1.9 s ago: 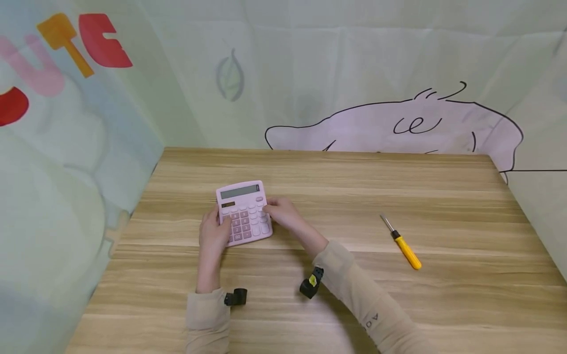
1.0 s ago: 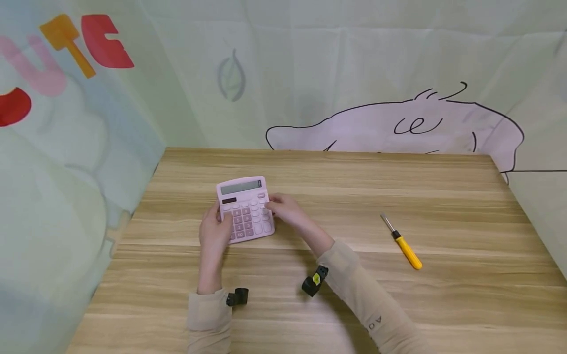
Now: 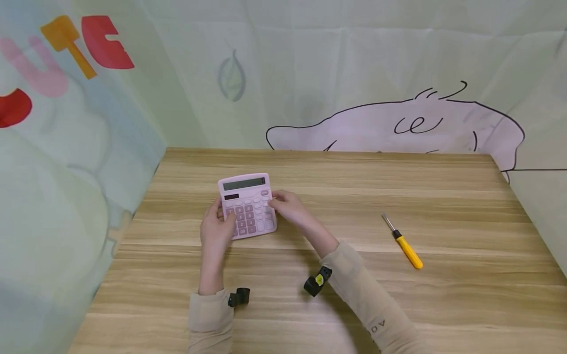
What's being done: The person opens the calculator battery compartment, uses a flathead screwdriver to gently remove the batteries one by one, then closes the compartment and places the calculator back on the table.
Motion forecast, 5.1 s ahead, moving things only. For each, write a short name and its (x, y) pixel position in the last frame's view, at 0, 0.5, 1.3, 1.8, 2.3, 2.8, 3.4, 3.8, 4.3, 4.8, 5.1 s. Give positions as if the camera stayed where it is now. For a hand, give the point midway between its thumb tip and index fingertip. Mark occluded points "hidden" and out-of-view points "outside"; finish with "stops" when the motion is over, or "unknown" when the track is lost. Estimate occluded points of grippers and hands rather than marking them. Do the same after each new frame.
left hand: (216, 204) (217, 204) (217, 203) (215, 200) (211, 196) stops
right hand: (259, 198) (261, 197) (262, 194) (262, 193) (262, 193) (261, 189) stops

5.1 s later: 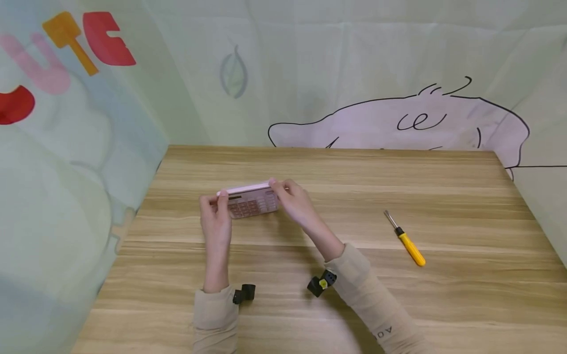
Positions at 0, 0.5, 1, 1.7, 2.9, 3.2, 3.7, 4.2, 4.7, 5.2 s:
pink calculator: (251, 201) (250, 200) (251, 198) (249, 197) (258, 206) (259, 207) stops
left hand: (214, 194) (212, 197) (216, 197) (216, 196) (229, 201) (233, 204) (232, 206) (235, 209) stops
right hand: (263, 185) (260, 188) (262, 189) (261, 187) (266, 192) (265, 195) (263, 200) (264, 203) stops

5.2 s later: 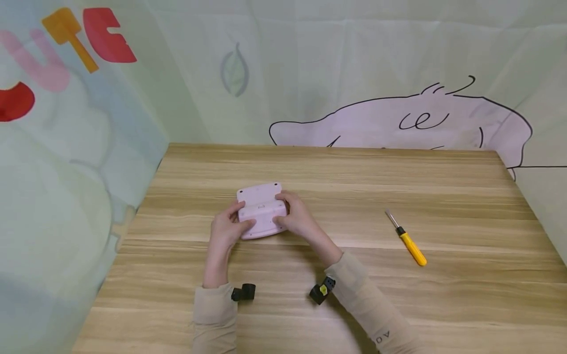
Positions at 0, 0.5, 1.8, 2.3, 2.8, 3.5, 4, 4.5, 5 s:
right hand: (265, 207) (266, 210) (265, 210) (256, 212) stops

